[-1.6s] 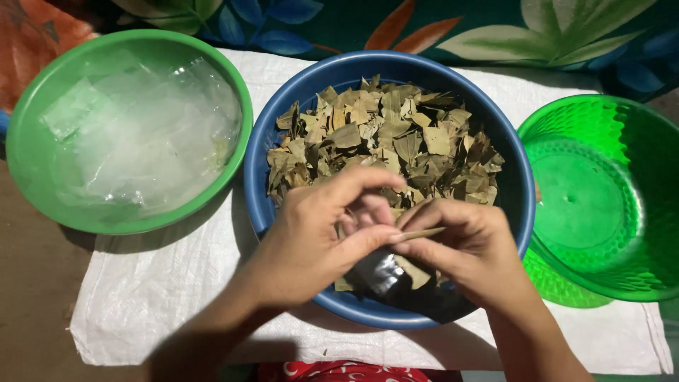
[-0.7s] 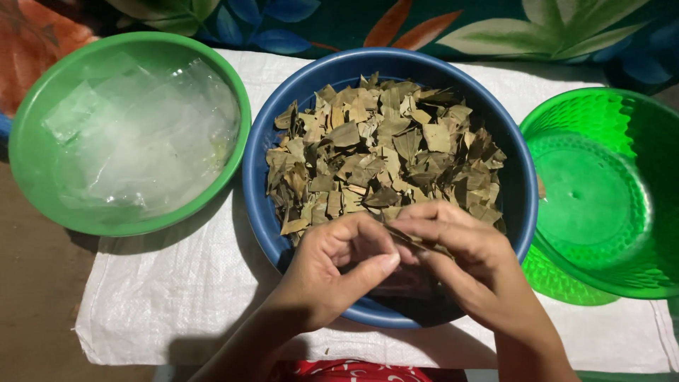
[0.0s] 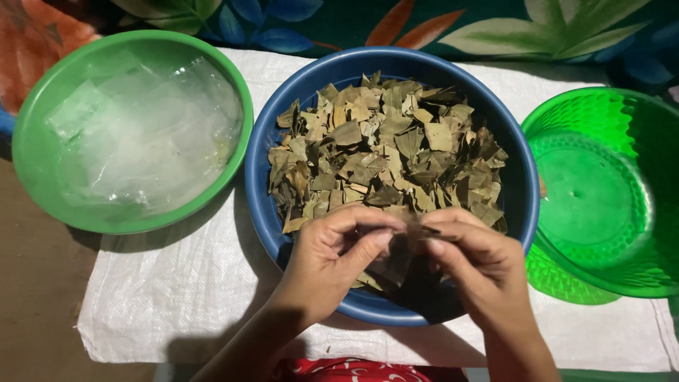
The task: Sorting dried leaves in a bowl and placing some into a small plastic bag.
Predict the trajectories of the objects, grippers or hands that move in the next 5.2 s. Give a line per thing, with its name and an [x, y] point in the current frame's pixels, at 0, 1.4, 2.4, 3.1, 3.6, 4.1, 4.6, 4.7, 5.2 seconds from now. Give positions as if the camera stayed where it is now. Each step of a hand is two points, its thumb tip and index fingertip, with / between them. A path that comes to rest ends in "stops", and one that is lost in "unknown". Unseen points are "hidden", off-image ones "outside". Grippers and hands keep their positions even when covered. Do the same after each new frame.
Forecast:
small clear plastic bag: [395, 255] [390, 243] [406, 251] [420, 255] [353, 211] [369, 219] [382, 212] [379, 213] [355, 213]
dried leaf piece: [422, 229] [423, 230] [395, 251] [393, 244] [339, 209] [356, 218] [368, 213] [367, 214] [343, 209]
dried leaf piece: hidden hidden hidden hidden hidden hidden [442, 202] [436, 202] [440, 180]
left hand: [389, 235]/[402, 228] [397, 242]/[387, 247] [422, 274]/[389, 172] [410, 263]/[423, 239] [349, 221]/[350, 210] [360, 235]/[361, 198] [372, 229]/[374, 196] [371, 227]/[374, 209] [350, 211]/[353, 214]
right hand: [428, 246]/[416, 231] [446, 237]/[437, 232] [422, 256]/[401, 229] [405, 249]/[427, 237] [482, 205]/[474, 189] [460, 213]/[447, 209] [462, 197]/[449, 184] [449, 197]/[441, 171] [462, 176]/[479, 166]

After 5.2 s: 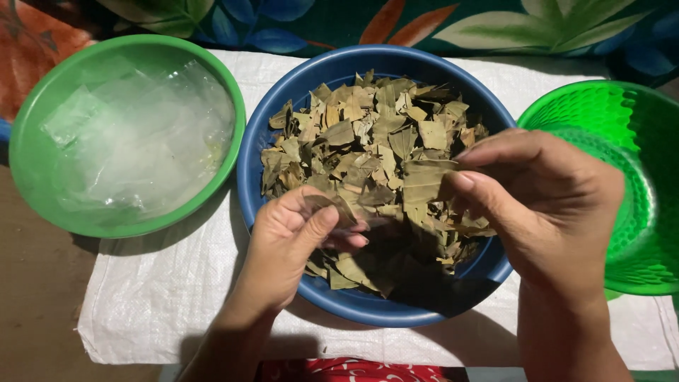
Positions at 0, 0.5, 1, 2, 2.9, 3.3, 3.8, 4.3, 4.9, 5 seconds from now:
small clear plastic bag: [345, 214] [346, 209] [361, 210] [362, 226] [371, 239] [386, 255] [584, 165] hidden hidden hidden
dried leaf piece: [428, 180] [407, 175] [389, 207] [377, 223] [376, 236] [388, 252] hidden hidden hidden hidden
left hand: [339, 213]/[343, 215] [346, 216]/[346, 214] [350, 220]/[354, 209] [373, 243]/[387, 240] [375, 258]/[382, 230] [368, 262]/[382, 247] [357, 260]/[354, 239] [354, 256]/[356, 244] [364, 261]/[362, 247] [364, 261]/[361, 247]
right hand: [450, 175]/[467, 165] [431, 174]/[452, 180] [414, 213]/[428, 213] [428, 216]/[407, 201] [396, 246]/[390, 235] [384, 263]/[401, 215] [610, 157]/[606, 143] [557, 164]/[559, 132] [451, 137]/[437, 131] [426, 142]/[445, 131]

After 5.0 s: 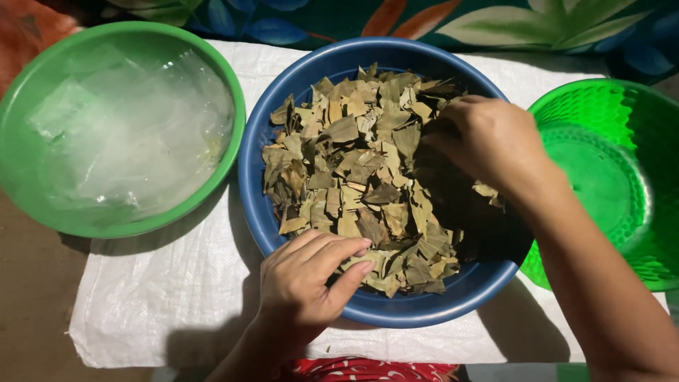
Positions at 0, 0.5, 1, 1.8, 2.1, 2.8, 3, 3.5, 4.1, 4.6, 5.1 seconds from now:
small clear plastic bag: hidden hidden hidden hidden [144, 47] [401, 231] [403, 233] [398, 237] [403, 240] [399, 246] [399, 252]
dried leaf piece: hidden [471, 177] [431, 235] [431, 236] [430, 238] [454, 215] [456, 221] [470, 213] [437, 222] [409, 242] [409, 250]
left hand: [372, 261]/[368, 247] [309, 244]/[318, 219] [150, 134]/[137, 101] [171, 73]/[175, 68] [173, 71]/[131, 75] [381, 249]/[391, 242] [373, 247]/[387, 237] [379, 243]/[378, 242] [382, 248]/[377, 246] [385, 249]/[389, 234] [386, 263]/[386, 246]
right hand: [430, 139]/[449, 128] [489, 184]/[479, 167] [446, 245]/[439, 229] [440, 243]/[437, 230] [440, 243]/[440, 231] [462, 222]/[459, 185] [469, 223]/[470, 213] [476, 206]/[482, 206] [443, 229]/[454, 223] [416, 249]/[428, 242] [432, 249]/[438, 245]

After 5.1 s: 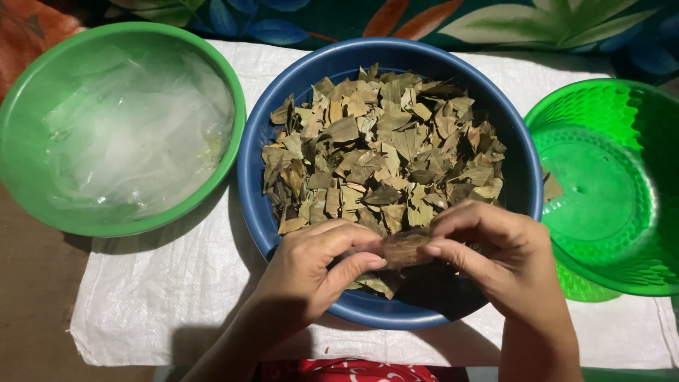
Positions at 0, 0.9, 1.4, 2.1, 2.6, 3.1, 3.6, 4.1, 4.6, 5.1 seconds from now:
small clear plastic bag: [395, 251] [390, 268] [379, 250] [382, 236] [376, 232] [372, 225] [368, 218] [367, 217] [364, 215] [355, 234]
dried leaf piece: [404, 249] [386, 261] [365, 252] [368, 235] [363, 232] [357, 221] [352, 218] [352, 217] [349, 210] [349, 218]
dried leaf piece: hidden hidden hidden hidden hidden hidden hidden [413, 227] [430, 249] [368, 256]
left hand: [381, 263]/[382, 245] [386, 269]/[387, 262] [365, 261]/[362, 255] [359, 248]/[375, 232] [360, 245]/[374, 228] [351, 235]/[370, 223] [346, 234]/[358, 212] [346, 234]/[356, 213] [355, 237]/[360, 213] [365, 248]/[370, 239]
right hand: [429, 249]/[435, 245] [396, 267]/[409, 266] [437, 186]/[440, 184] [433, 128]/[423, 122] [444, 184]/[437, 175] [414, 269]/[389, 246] [431, 243]/[423, 233] [422, 223]/[415, 217] [448, 234]/[445, 228] [405, 247]/[380, 247]

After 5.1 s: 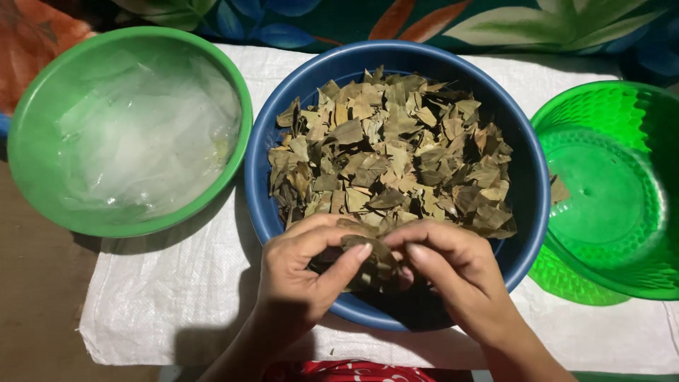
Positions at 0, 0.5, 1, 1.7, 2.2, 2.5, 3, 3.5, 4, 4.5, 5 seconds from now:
small clear plastic bag: [359, 236] [374, 230] [372, 235] [381, 257] [381, 252] [384, 260] [376, 263] [377, 271] [394, 295] [399, 293] [378, 272]
dried leaf piece: [353, 220] [353, 228] [351, 232] [362, 247] hidden hidden hidden hidden hidden hidden hidden
dried leaf piece: [371, 258] [464, 204] [421, 238] [414, 254] [378, 252] [372, 260] [373, 256] [377, 269] [390, 292] [393, 288] hidden
left hand: [369, 249]/[374, 241] [350, 243]/[356, 228] [351, 247]/[349, 220] [365, 259]/[368, 230] [374, 273]/[371, 231] [379, 279]/[379, 237] [370, 274]/[371, 223] [383, 289]/[387, 232] [392, 302]/[413, 269] [387, 303]/[403, 272] [360, 276]/[376, 259]
right hand: [409, 249]/[384, 248] [477, 220]/[489, 211] [441, 242]/[445, 232] [438, 247]/[436, 239] [400, 258]/[411, 255] [386, 272]/[412, 244] [417, 266]/[404, 245] [406, 272]/[416, 273] [397, 302]/[416, 296] [410, 301]/[417, 294] [385, 140]/[377, 133]

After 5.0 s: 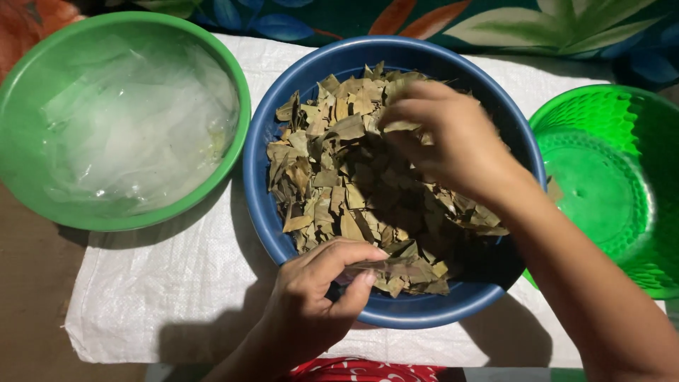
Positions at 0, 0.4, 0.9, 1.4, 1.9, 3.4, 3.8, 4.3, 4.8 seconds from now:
small clear plastic bag: [382, 270] [370, 261] [370, 248] [366, 241] [362, 240] [375, 259] [370, 261] [377, 266] [602, 165]
dried leaf piece: hidden [373, 110] [437, 198] [444, 207] [427, 231] [387, 254] [372, 257] hidden hidden
left hand: [363, 273]/[380, 256] [358, 271]/[369, 251] [362, 257]/[365, 249] [354, 248]/[359, 212] [358, 252]/[365, 209] [386, 280]/[381, 224] [389, 282]/[374, 213] [385, 281]/[380, 222] [377, 261]/[373, 236]
right hand: [389, 137]/[381, 130] [388, 122]/[371, 106] [439, 221]/[433, 159] [434, 224]/[456, 187] [427, 242]/[440, 221] [414, 251]/[431, 246] [390, 268]/[393, 259] [407, 262]/[405, 262] [629, 159]/[628, 156]

